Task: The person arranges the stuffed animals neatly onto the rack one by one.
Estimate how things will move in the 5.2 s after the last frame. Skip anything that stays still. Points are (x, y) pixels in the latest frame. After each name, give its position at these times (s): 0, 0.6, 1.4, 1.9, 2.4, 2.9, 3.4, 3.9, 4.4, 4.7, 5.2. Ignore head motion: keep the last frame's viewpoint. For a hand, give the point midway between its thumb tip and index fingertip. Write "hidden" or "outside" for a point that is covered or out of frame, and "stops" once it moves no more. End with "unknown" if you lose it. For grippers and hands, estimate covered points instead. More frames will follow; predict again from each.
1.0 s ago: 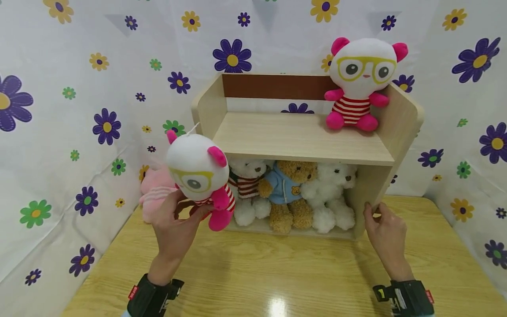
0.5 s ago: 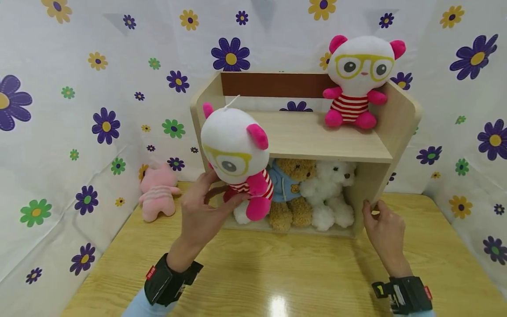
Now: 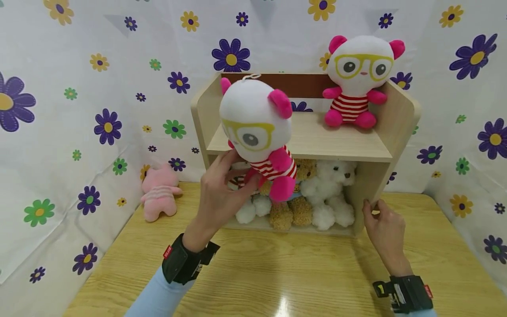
small white and pink panda plush with yellow glasses: (260, 139) (273, 88) (284, 82) (297, 82) stops
left hand: (248, 162) (257, 116) (262, 106) (274, 106) (277, 111) (280, 133) (280, 182) (247, 215) (190, 210) (167, 196) (167, 202)

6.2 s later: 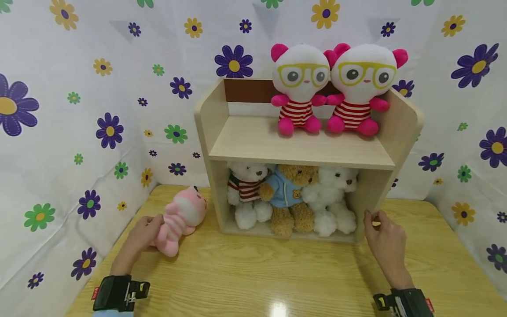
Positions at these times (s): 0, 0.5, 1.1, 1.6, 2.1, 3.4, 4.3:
pink hippo plush: (180, 219) (173, 217) (169, 219) (165, 218) (161, 211) (151, 170) (220, 147)
left hand: (159, 214) (166, 215) (162, 221) (158, 220) (156, 216) (154, 184) (209, 162)

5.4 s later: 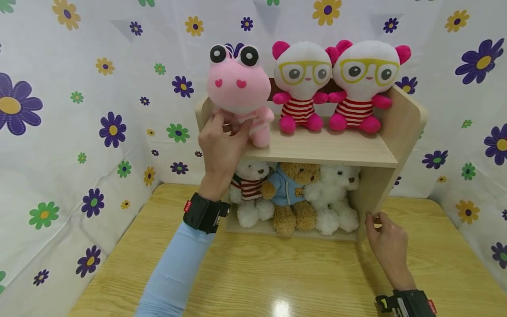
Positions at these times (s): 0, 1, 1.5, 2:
pink hippo plush: (241, 97) (247, 88) stops
left hand: (236, 123) (244, 111) (252, 114) (252, 138)

